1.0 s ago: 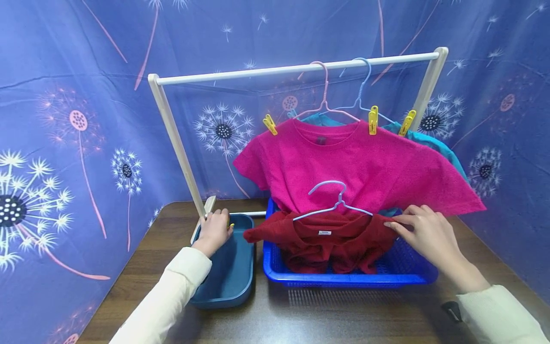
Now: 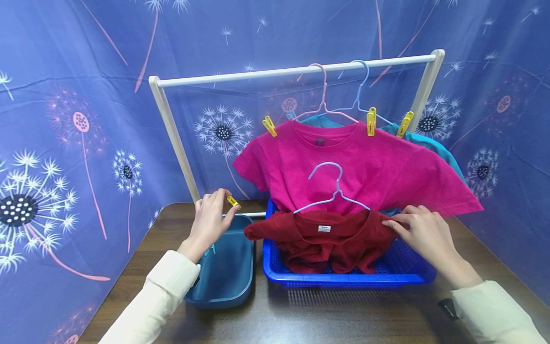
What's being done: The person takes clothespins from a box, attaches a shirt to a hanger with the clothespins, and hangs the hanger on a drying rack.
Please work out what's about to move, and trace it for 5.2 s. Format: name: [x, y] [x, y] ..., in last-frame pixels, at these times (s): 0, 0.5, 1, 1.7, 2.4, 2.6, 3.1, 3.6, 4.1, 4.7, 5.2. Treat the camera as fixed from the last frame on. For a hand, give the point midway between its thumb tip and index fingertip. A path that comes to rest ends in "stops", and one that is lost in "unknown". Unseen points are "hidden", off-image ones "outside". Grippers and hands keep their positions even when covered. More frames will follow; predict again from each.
yellow clothespin: [232, 202] [248, 206] [258, 210] [264, 216] stops
left hand: [238, 203] [249, 205] [259, 209] [268, 213] [270, 215] [271, 216] [269, 216] [256, 215] [231, 222] [225, 237] [220, 239]
right hand: [397, 226] [396, 225] [396, 225] [397, 226] [399, 226] [401, 227] [408, 225] stops

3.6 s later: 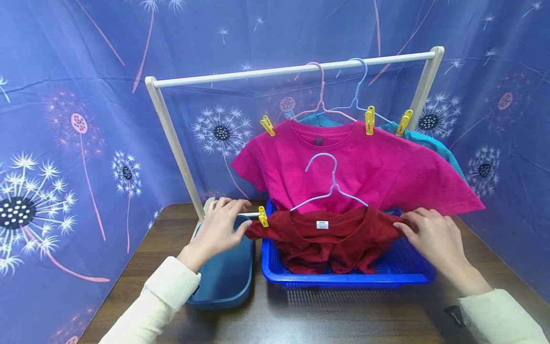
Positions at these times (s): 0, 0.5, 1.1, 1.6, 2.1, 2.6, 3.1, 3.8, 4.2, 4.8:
light blue clothespin: [210, 251] [210, 251] hidden hidden hidden hidden hidden hidden [231, 239] [233, 228]
left hand: [254, 215] [229, 222] [224, 237] [218, 240] [222, 246] [226, 246] [225, 244] [225, 243] [230, 240] [233, 228]

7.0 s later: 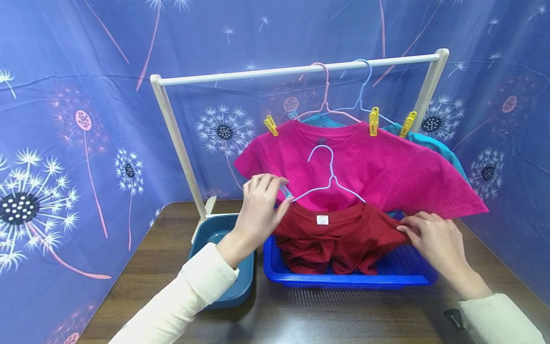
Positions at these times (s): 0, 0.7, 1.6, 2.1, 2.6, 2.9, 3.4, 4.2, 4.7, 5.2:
dark red T-shirt: [327, 239] [330, 241] [336, 245] [347, 246] [355, 247] [357, 247] [358, 245] [343, 243] [330, 242] [327, 240]
light blue clothespin: [286, 193] [325, 203] [373, 204] [380, 206] [386, 208] [386, 207] [384, 206] [378, 207] stops
left hand: [295, 191] [335, 205] [385, 202] [392, 203] [399, 207] [398, 206] [394, 202] [385, 200] [357, 202] [320, 191]

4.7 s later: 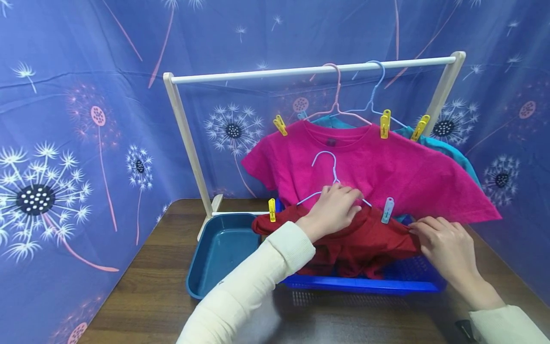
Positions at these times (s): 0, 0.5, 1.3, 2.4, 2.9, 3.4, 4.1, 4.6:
dark red T-shirt: [337, 244] [334, 242] [334, 241] [333, 243] [333, 244] [330, 239] [331, 224] [325, 207]
light blue wire hanger: [335, 181] [335, 182] [336, 182] [335, 184] [335, 185] [334, 176] [334, 142] [323, 112]
yellow clothespin: [272, 210] [272, 206] [273, 210] [271, 211] [270, 212] [265, 204] [256, 176] [244, 154]
light blue clothespin: [388, 210] [388, 210] [387, 211] [386, 216] [386, 217] [388, 208] [395, 177] [386, 147]
left hand: [366, 205] [328, 193] [274, 199] [266, 221] [265, 221] [259, 215] [251, 186] [240, 163]
right hand: [423, 228] [422, 228] [414, 231] [407, 236] [407, 239] [410, 229] [413, 198] [405, 166]

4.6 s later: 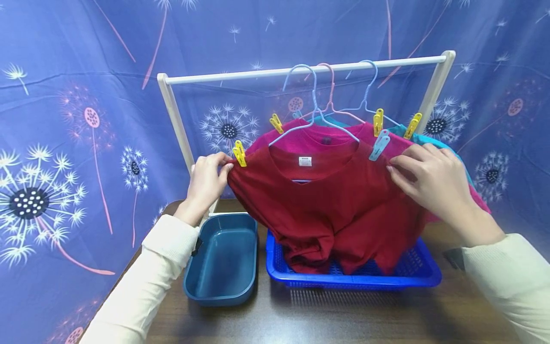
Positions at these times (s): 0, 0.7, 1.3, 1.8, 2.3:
dark red T-shirt: [320, 205] [312, 186] [307, 185] [304, 194] [305, 196]
light blue wire hanger: [316, 112] [305, 76] [290, 83] [287, 100] [287, 105]
yellow clothespin: [240, 154] [229, 122] [223, 125] [225, 140] [233, 141]
light blue clothespin: [379, 145] [368, 111] [347, 108] [340, 127] [337, 134]
left hand: [236, 163] [223, 131] [219, 135] [219, 147] [222, 154]
right hand: [398, 164] [388, 130] [368, 124] [359, 143] [362, 152]

